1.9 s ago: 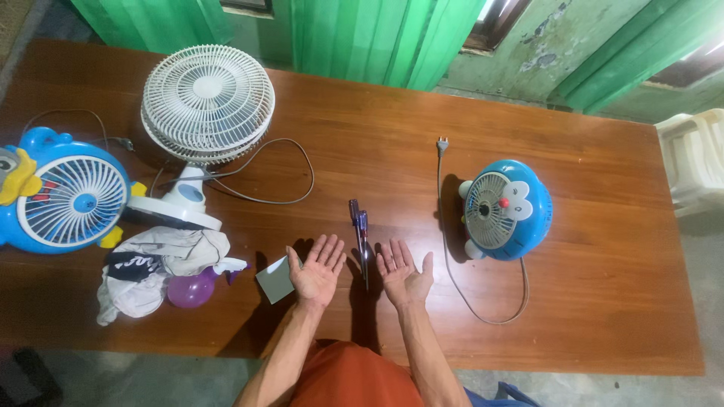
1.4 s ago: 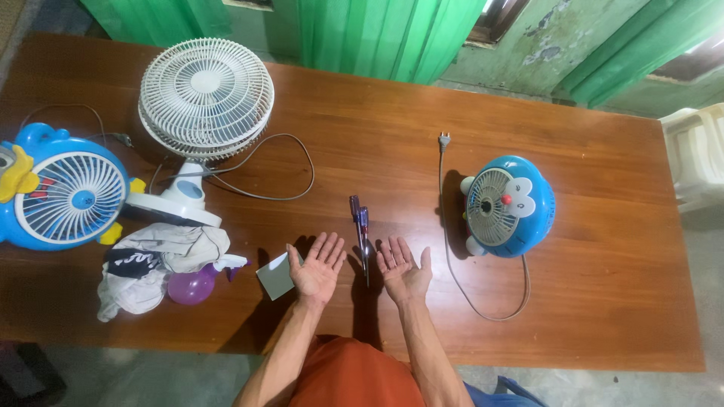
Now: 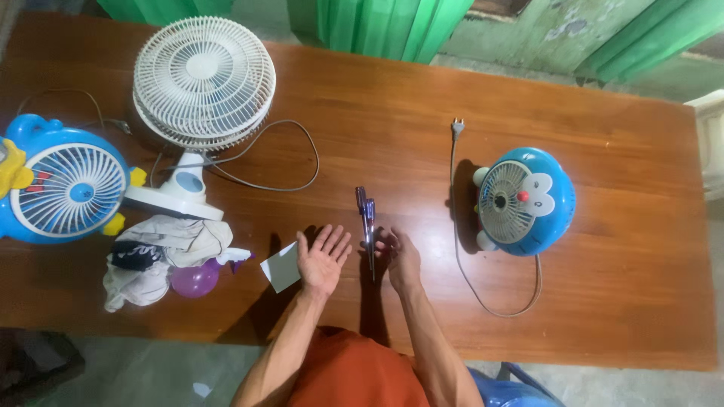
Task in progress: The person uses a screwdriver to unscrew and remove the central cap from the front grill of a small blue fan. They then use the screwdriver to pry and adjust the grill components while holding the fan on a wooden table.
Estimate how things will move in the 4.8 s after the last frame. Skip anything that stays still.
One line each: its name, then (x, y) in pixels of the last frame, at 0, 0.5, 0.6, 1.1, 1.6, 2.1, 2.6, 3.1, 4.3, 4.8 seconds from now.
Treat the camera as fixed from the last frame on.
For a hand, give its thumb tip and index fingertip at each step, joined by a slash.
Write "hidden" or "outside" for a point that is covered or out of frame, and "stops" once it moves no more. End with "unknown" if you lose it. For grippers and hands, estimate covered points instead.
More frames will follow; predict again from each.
small blue cartoon-cat fan: (524, 201) (524, 201) (524, 201) (524, 201) (524, 201) (524, 201) (524, 201) (524, 201) (439, 230) (443, 238)
purple-handled screwdriver: (371, 232) (373, 219) (373, 220) (412, 234) (510, 284) (572, 304) (593, 298) (633, 270) (553, 245) (521, 274)
left hand: (297, 235)/(331, 226) (327, 233)/(341, 230) (328, 231)/(342, 230) (351, 227)/(367, 226) (461, 249)/(464, 243) (525, 275)/(519, 269) (548, 287)/(541, 286) (569, 255)/(543, 249) (424, 244)/(412, 231) (414, 255)/(413, 237)
right hand: (398, 228)/(388, 226) (372, 228)/(376, 221) (371, 230)/(377, 220) (406, 235)/(411, 226) (510, 271)/(510, 257) (563, 299)/(554, 286) (589, 291)/(571, 286) (620, 259)/(603, 258) (569, 244)/(553, 242) (521, 276)/(518, 272)

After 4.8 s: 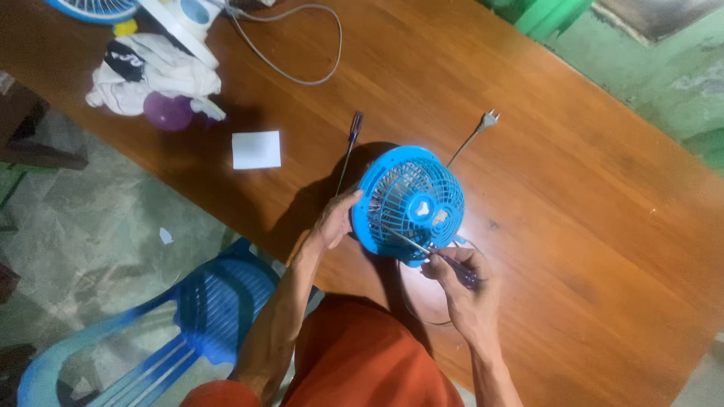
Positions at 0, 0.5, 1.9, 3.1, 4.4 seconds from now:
purple-handled screwdriver: (433, 254) (427, 252) (422, 244) stops
right hand: (437, 261)/(440, 258) (430, 256)/(432, 253) (422, 253)/(428, 252) (426, 245)/(432, 240) (442, 239)/(455, 232)

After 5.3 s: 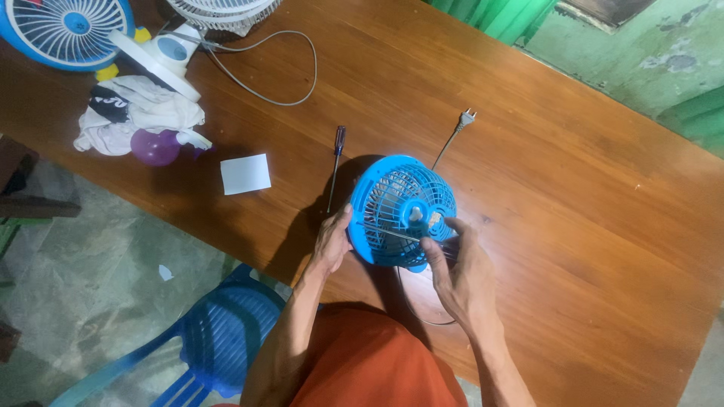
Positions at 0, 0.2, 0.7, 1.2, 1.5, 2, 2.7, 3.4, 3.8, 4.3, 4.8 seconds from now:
purple-handled screwdriver: (421, 241) (420, 241) (421, 243) (420, 243) (420, 243) (415, 243) (414, 242) (433, 265) (429, 281) stops
right hand: (426, 242)/(451, 220) (429, 245)/(452, 218) (427, 249)/(449, 219) (426, 249)/(442, 218) (425, 249)/(446, 219) (425, 252)/(441, 226) (417, 252)/(436, 220) (442, 272)/(454, 246) (438, 288)/(444, 270) (436, 288)/(443, 272) (433, 292)/(439, 277)

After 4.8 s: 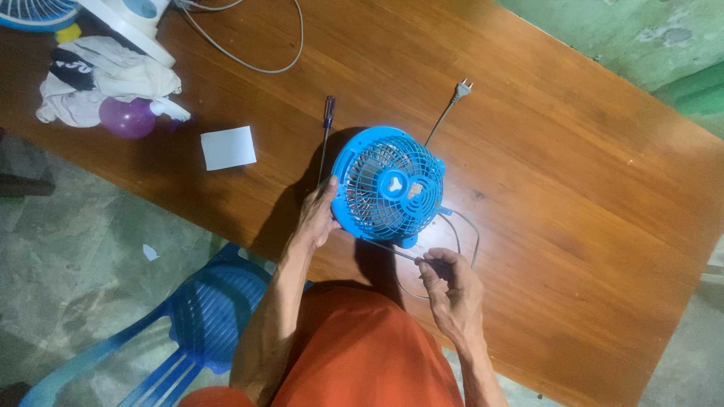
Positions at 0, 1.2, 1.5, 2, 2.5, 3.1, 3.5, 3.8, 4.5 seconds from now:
left hand: (331, 179)/(338, 172) (332, 179)/(338, 172) (332, 179)/(339, 172) (333, 178)/(339, 172) (337, 178)/(341, 171) (334, 176)/(348, 189) stops
right hand: (424, 267)/(430, 253) (422, 270)/(430, 256) (423, 264)/(432, 269) (413, 267)/(423, 261) (418, 264)/(429, 263) (412, 274)/(416, 269) (411, 266)/(426, 246) (418, 260)/(440, 233) (413, 264)/(420, 239)

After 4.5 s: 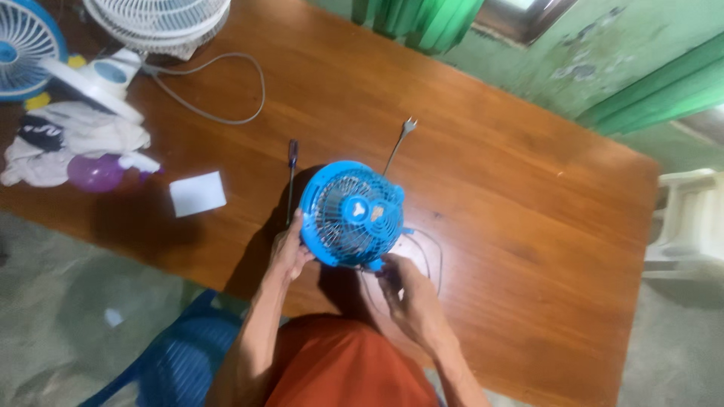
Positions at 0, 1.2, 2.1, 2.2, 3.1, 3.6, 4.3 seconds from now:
purple-handled screwdriver: (377, 272) (375, 271) (389, 271) (394, 270) (375, 180) stops
left hand: (297, 211)/(317, 220) (293, 215)/(314, 223) (293, 215)/(315, 224) (293, 216)/(313, 222) (297, 216)/(302, 212) (305, 217)/(304, 205) (308, 217)/(304, 200)
right hand: (380, 278)/(385, 255) (380, 283)/(381, 256) (395, 279)/(399, 255) (403, 276)/(408, 252) (374, 180)/(380, 173) (369, 183)/(386, 184) (368, 176)/(385, 178)

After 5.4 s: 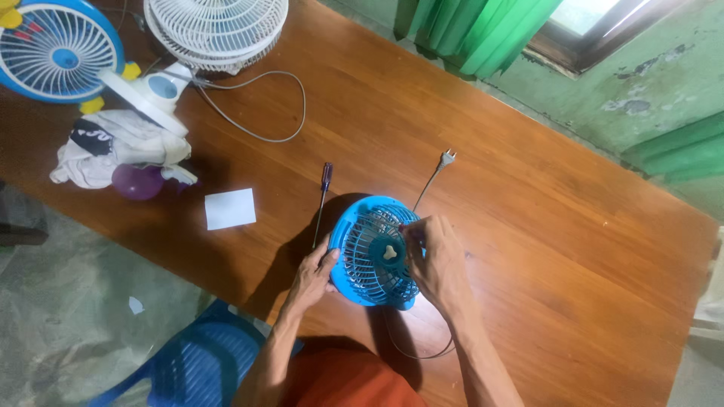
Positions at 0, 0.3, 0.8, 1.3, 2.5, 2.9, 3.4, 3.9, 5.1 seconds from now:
right hand: (403, 231)/(412, 227) (405, 227)/(417, 227) (407, 228)/(422, 230) (405, 226)/(421, 227) (407, 227)/(419, 224) (402, 234)/(404, 227) (408, 230)/(413, 215) (405, 235)/(409, 209) (405, 229)/(418, 205)

